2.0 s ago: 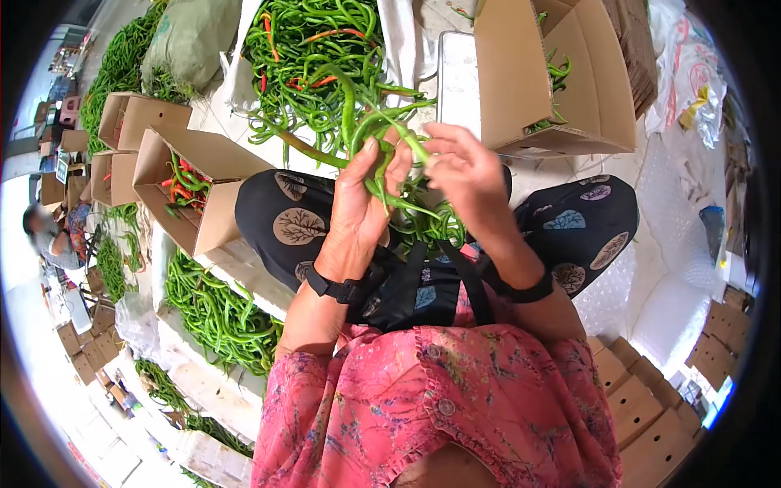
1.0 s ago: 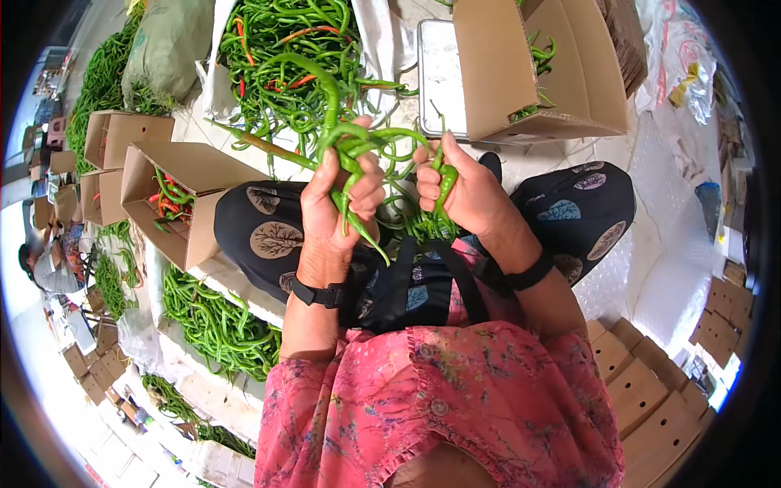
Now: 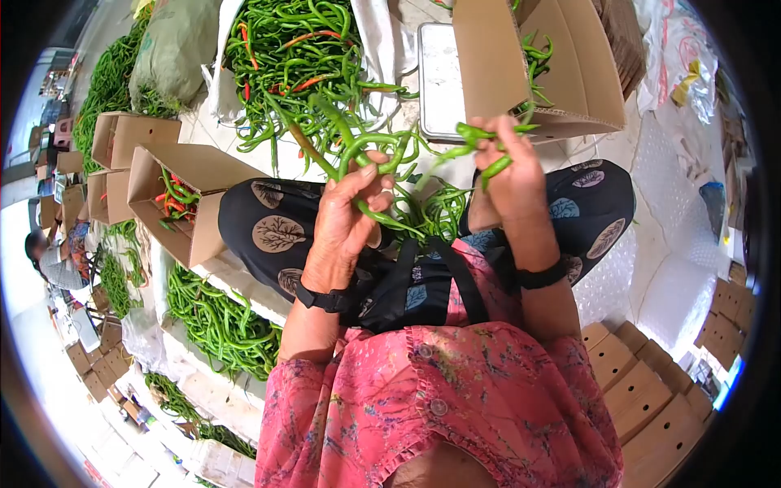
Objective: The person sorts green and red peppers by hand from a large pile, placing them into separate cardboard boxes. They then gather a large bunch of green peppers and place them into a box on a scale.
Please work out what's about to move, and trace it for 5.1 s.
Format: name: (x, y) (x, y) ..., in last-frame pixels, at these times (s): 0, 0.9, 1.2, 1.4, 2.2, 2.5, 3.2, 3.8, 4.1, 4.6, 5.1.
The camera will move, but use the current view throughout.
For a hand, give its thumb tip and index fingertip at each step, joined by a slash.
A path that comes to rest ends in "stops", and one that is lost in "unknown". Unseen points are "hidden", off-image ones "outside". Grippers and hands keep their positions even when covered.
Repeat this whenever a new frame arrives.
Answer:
bunch of green peppers: (486, 144) (455, 196) (462, 186) (470, 187) (443, 239) (560, 130) hidden hidden hidden hidden hidden
brownish-green pepper: (305, 144) (418, 155) (447, 139) (460, 138) (413, 173) (167, 169) (174, 177) hidden hidden hidden hidden
curved green pepper: (370, 210) (407, 225) (383, 221) (363, 226) hidden hidden hidden hidden hidden hidden hidden
long orange pepper: (307, 83) (307, 83) (307, 83) (307, 83) (307, 83) (307, 83) (307, 83) (307, 83) (315, 78) (338, 120) (350, 124)
left hand: (367, 169)/(381, 156) (429, 234)/(437, 235) (371, 204)/(402, 200) (343, 214)/(377, 211) (396, 230)/(389, 206) (183, 214)/(188, 203) (184, 192)/(182, 182) (302, 116)/(300, 109) (307, 92)/(305, 73) (323, 89)/(311, 91) (317, 51)/(304, 69)
right hand: (501, 118)/(485, 123) (423, 180)/(402, 175) (446, 153)/(421, 155) (456, 149)/(428, 149) (411, 195)/(383, 187) (562, 76)/(526, 64) (490, 138)/(476, 131) (414, 160)/(408, 165) (407, 160)/(402, 164) stops

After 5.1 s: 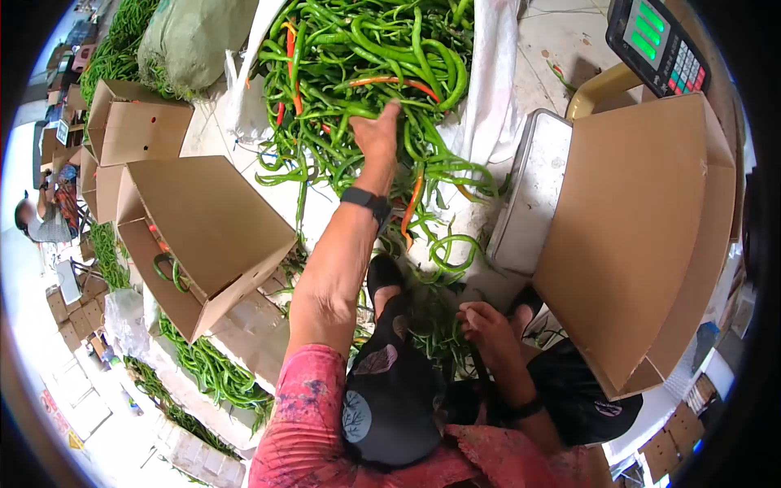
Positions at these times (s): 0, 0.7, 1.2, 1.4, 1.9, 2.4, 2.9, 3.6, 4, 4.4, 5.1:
bunch of green peppers: (376, 112) (364, 112) (381, 146) (385, 149) (344, 205) outside outside (433, 483) (439, 480) (410, 485) (444, 466)
green leaf: hidden hidden hidden hidden hidden outside (555, 478) hidden hidden hidden hidden
left hand: (396, 103)/(367, 114) (379, 107)/(371, 108) (394, 156)/(383, 141) (394, 157)/(389, 140) (365, 259)/(370, 150) unknown
right hand: (471, 312)/(463, 309) (471, 307)/(462, 302) (467, 310)/(458, 304) (465, 313)/(455, 307) (464, 334)/(453, 325) (566, 481)/(577, 463) outside/(550, 477) outside (480, 485)/(493, 476) (471, 441)/(480, 422) (501, 470)/(478, 456)

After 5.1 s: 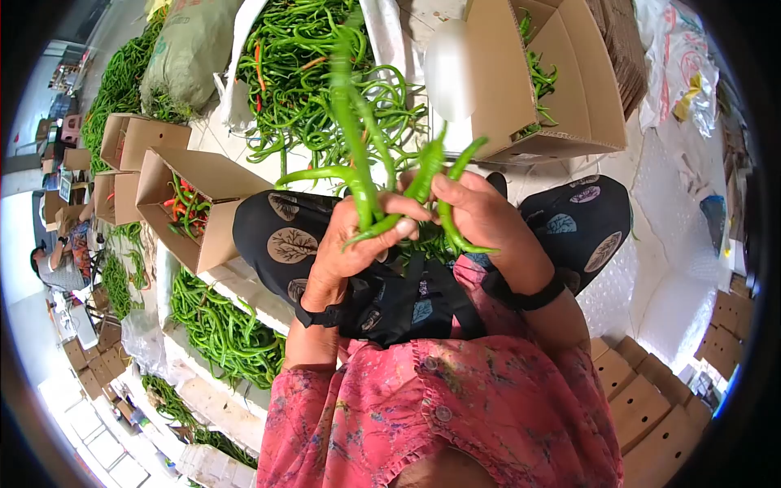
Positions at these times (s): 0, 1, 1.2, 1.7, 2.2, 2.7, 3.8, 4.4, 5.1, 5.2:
bunch of green peppers: (378, 189) (446, 191) (453, 194) (447, 178) (598, 77) hidden hidden hidden hidden hidden
bunch of green peppers: hidden hidden hidden hidden hidden hidden (379, 91) (344, 55) (270, 76) (297, 84)
long hooked green pepper: hidden hidden hidden hidden hidden hidden hidden (363, 25) outside outside
left hand: (409, 223)/(417, 216) (400, 194)/(407, 175) (339, 174)/(352, 155) (428, 183)/(431, 158) (287, 143)/(302, 122) (305, 169)/(308, 161) (395, 117)/(392, 78) (343, 52)/(352, 47) (268, 70)/(278, 39) (305, 86)/(307, 45)
right hand: (434, 176)/(414, 186) (439, 159)/(424, 164) (438, 168)/(425, 166) (427, 199)/(416, 151) (586, 57)/(581, 68) (575, 147)/(551, 148) (420, 166)/(413, 168) (423, 157)/(414, 159) (428, 124)/(416, 112) (377, 130)/(381, 100)

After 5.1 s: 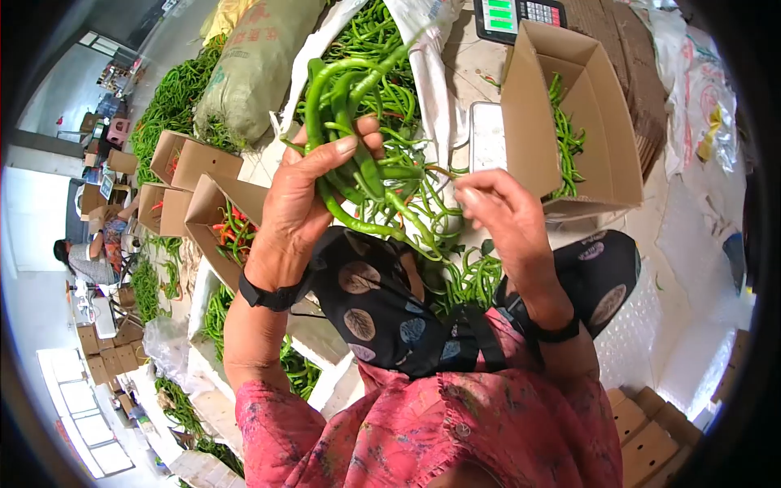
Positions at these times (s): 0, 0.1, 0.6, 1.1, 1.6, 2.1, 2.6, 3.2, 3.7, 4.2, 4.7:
bunch of green peppers: (348, 146) (371, 159) (387, 198) (385, 198) (396, 196) (385, 188) (418, 210) (429, 205) (483, 207) (501, 202) (506, 194)
long hooked green pepper: (378, 73) (411, 85) (487, 87) hidden hidden hidden hidden hidden hidden hidden hidden
short thick green pepper: hidden hidden hidden hidden hidden (361, 150) (390, 144) (370, 150) (461, 215) (287, 210) (231, 250)
left hand: (349, 144)/(353, 113) (380, 165)/(379, 125) (377, 182)/(388, 171) (372, 178)/(384, 157) (381, 177)/(388, 165) (365, 172)/(381, 150) (412, 189)/(417, 170) (390, 177)/(403, 164) (459, 228)/(460, 196) (226, 192)/(238, 168) (182, 240)/(188, 227)
right hand: (468, 198)/(459, 186) (431, 203)/(435, 179) (500, 159)/(480, 147) (463, 236)/(468, 202) (471, 274)/(478, 284) (496, 223)/(483, 232) (441, 239)/(429, 233) (470, 225)/(459, 223) (483, 201)/(470, 191) (513, 201)/(492, 175) (518, 185)/(497, 173)

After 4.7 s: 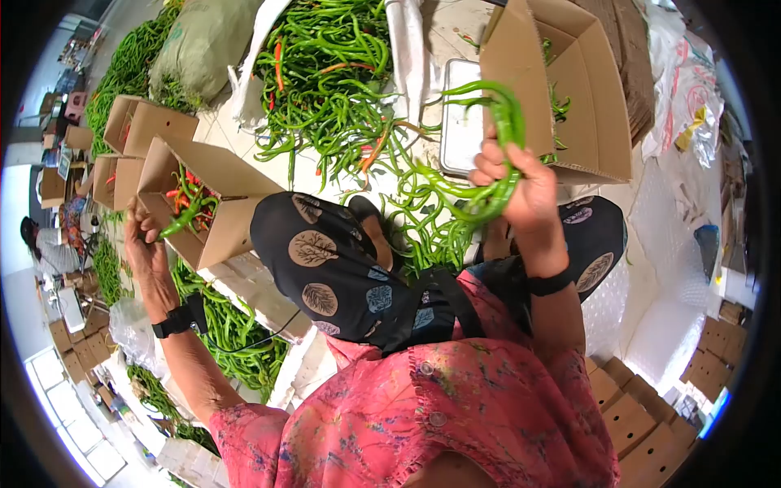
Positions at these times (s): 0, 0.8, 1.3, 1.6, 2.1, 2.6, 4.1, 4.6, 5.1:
bunch of green peppers: (503, 152) (614, 124) (587, 108) hidden hidden hidden hidden hidden hidden
long orange pepper: (375, 149) (375, 149) (375, 149) (375, 149) (375, 149) (369, 152) (307, 142) (191, 211) (192, 223)
slender green pepper: hidden hidden hidden hidden hidden hidden (411, 153) (411, 153) (427, 153)
left hand: (130, 214)/(135, 198) (291, 262)/(296, 259) (313, 236)/(317, 234) (327, 226)/(330, 224) (345, 167)/(346, 159) (395, 150)/(401, 131) (293, 96)/(296, 96) (197, 169)/(181, 152) (418, 170)/(410, 161)
right hand: (518, 144)/(493, 129) (634, 112)/(606, 78) (577, 99)/(580, 93) (593, 124)/(586, 126) (476, 185)/(463, 189) (433, 188)/(431, 193) (421, 192)/(418, 195) (440, 191)/(443, 189) (434, 198)/(440, 188)

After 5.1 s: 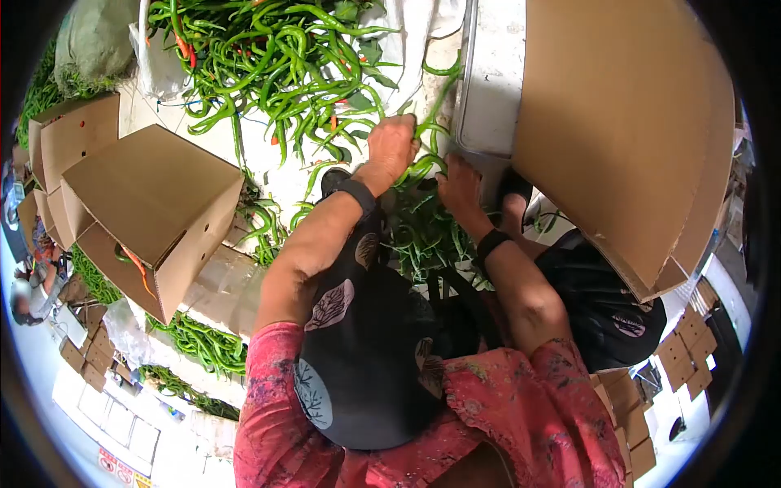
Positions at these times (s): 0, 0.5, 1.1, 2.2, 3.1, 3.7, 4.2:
slender green pepper: (433, 112) (392, 101) (376, 117) (399, 102) hidden hidden hidden
bunch of curly green peppers: (425, 165) (428, 156) (415, 168) (453, 177) (422, 158) (427, 169) (433, 153)
bunch of green peppers: hidden hidden hidden (299, 106) (262, 97) (346, 107) (251, 74)
left hand: (420, 141)/(407, 125) (371, 123)/(376, 115) (361, 148)/(370, 147) (389, 131)/(394, 126) (273, 116)/(260, 110) (381, 136)/(387, 120) (273, 74)/(267, 58)
right hand: (439, 174)/(448, 162) (444, 161)/(452, 153) (413, 163)/(427, 163) (459, 155)/(452, 152) (417, 150)/(422, 141) (426, 182)/(424, 175) (439, 137)/(437, 131)

